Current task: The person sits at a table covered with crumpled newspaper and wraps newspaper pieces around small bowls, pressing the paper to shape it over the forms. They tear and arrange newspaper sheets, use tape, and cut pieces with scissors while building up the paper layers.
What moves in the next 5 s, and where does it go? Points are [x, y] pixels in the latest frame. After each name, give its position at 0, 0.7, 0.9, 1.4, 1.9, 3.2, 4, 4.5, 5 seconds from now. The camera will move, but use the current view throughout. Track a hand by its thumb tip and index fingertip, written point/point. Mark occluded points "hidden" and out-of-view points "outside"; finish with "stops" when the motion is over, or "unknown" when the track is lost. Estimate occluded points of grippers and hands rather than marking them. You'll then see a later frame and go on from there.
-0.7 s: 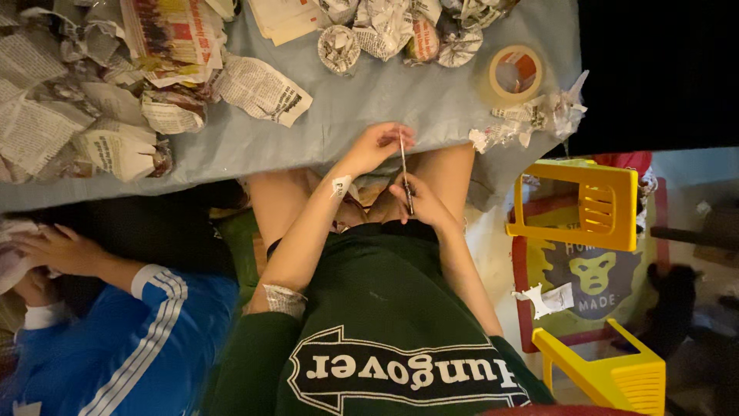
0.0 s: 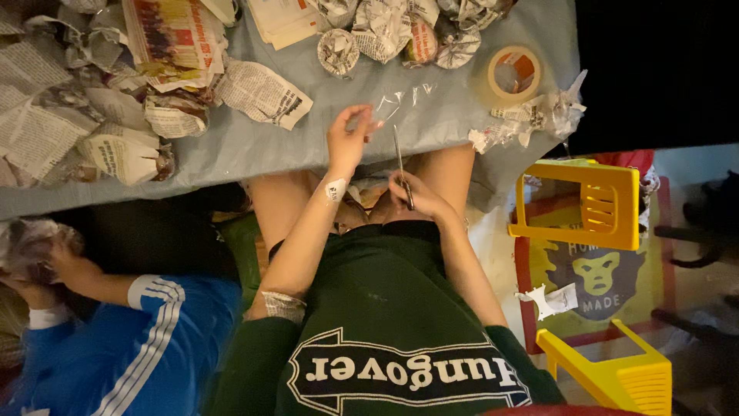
scissors: [402, 173] [393, 151] [391, 140] [401, 141] [399, 150] [424, 175] [440, 179] [416, 167] [403, 158]
short piece of clear tape: [387, 107] [333, 91] hidden hidden hidden hidden hidden hidden hidden
strip of clear tape: [423, 91] [423, 91] [423, 91] [423, 91] hidden [421, 109] [418, 120] [412, 120] [398, 121]
left hand: [368, 110]/[369, 107] [324, 94]/[324, 89] [209, 45]/[210, 39] outside outside [391, 92]/[421, 103] [413, 111]/[413, 97] [394, 102]/[408, 101] [386, 101]/[392, 103]
right hand: [384, 183]/[384, 184] [375, 145]/[378, 157] [374, 143]/[378, 155] [386, 141]/[388, 154] [384, 155]/[385, 165] [416, 177]/[403, 188] [432, 175]/[413, 186] [411, 167]/[393, 181] [389, 154]/[381, 169]

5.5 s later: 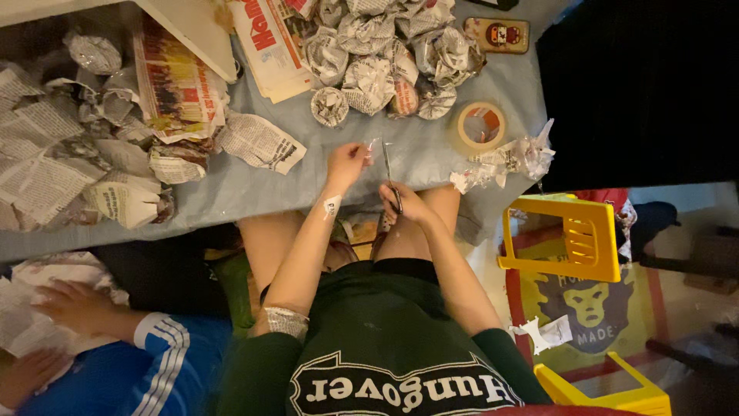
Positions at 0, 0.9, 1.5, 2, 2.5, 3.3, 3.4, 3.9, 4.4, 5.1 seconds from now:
scissors: [390, 181] [409, 176] [400, 177] [404, 202] [423, 220] [422, 211] [422, 206] [424, 208] [440, 213] [421, 211]
short piece of clear tape: [371, 150] [85, 30] hidden hidden hidden hidden hidden hidden hidden hidden
strip of clear tape: [391, 146] [419, 128] [419, 128] [419, 128] [419, 128] hidden hidden hidden [405, 134] [417, 158]
left hand: [370, 138]/[376, 144] [59, 31]/[69, 23] outside [381, 140]/[377, 127] [433, 140]/[403, 112] [403, 140]/[406, 140] [393, 131]/[407, 140] [436, 161]/[403, 122] [405, 135]/[400, 119] [410, 149]/[398, 144]
right hand: [372, 179]/[375, 195] [394, 179]/[397, 190] [386, 181]/[391, 191] [387, 206]/[387, 212] [407, 227]/[406, 232] [416, 215]/[400, 223] [415, 207]/[400, 217] [416, 203]/[403, 215] [433, 208]/[417, 217] [416, 209]/[400, 221]

